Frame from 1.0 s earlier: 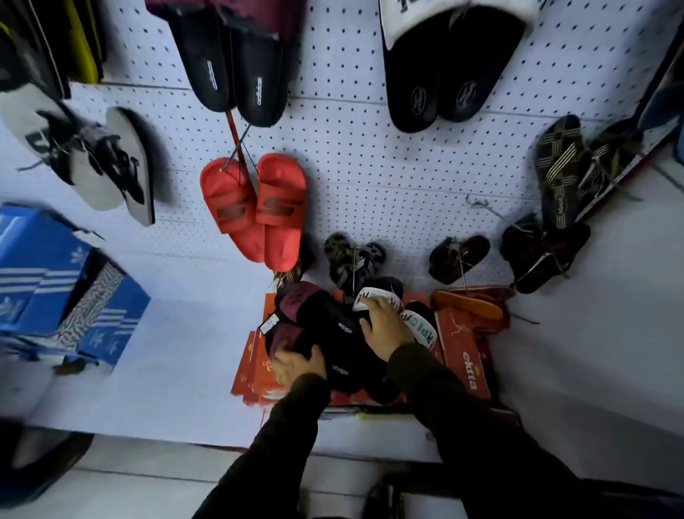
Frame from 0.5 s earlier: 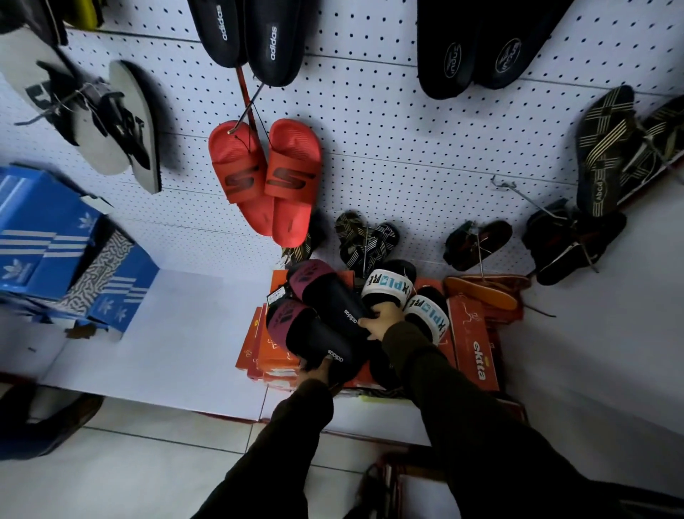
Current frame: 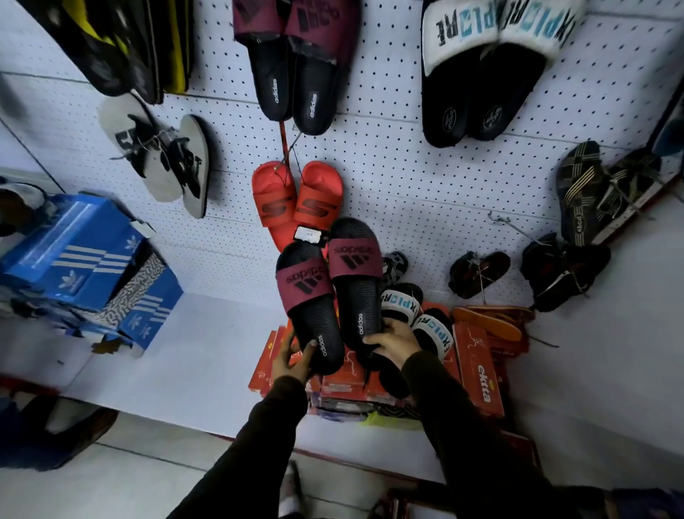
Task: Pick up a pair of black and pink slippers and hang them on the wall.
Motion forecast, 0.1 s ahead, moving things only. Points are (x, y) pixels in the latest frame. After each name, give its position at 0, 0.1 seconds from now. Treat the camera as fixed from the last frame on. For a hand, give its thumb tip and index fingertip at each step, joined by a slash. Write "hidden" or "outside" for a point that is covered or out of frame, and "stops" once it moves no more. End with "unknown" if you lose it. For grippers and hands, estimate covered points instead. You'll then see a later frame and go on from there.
pair of black and pink Adidas slippers: (333, 294) (338, 279)
left hand: (316, 342)/(299, 329) (311, 326)/(295, 309)
right hand: (364, 345)/(364, 328) (360, 335)/(364, 311)

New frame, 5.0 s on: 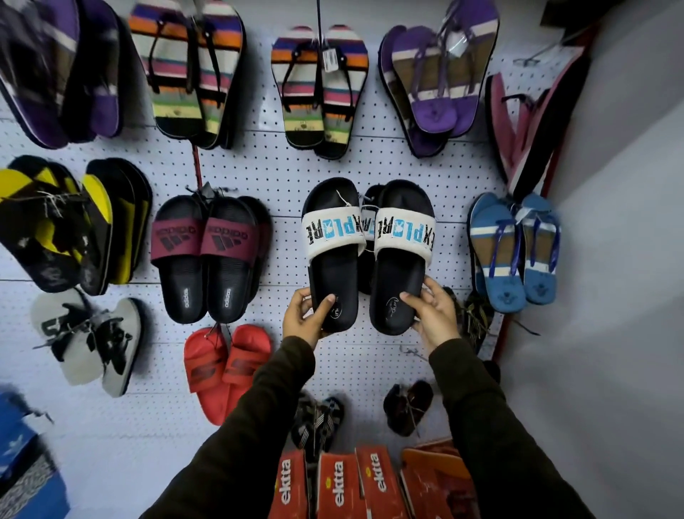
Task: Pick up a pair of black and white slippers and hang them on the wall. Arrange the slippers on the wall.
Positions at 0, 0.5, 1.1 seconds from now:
pair of black and white Explore slippers: (368, 255) (365, 257) (361, 238)
left hand: (332, 299)/(321, 298) (334, 290)/(325, 288) (362, 260)/(351, 229)
right hand: (401, 300)/(413, 277) (395, 296)/(406, 278) (388, 259)/(395, 233)

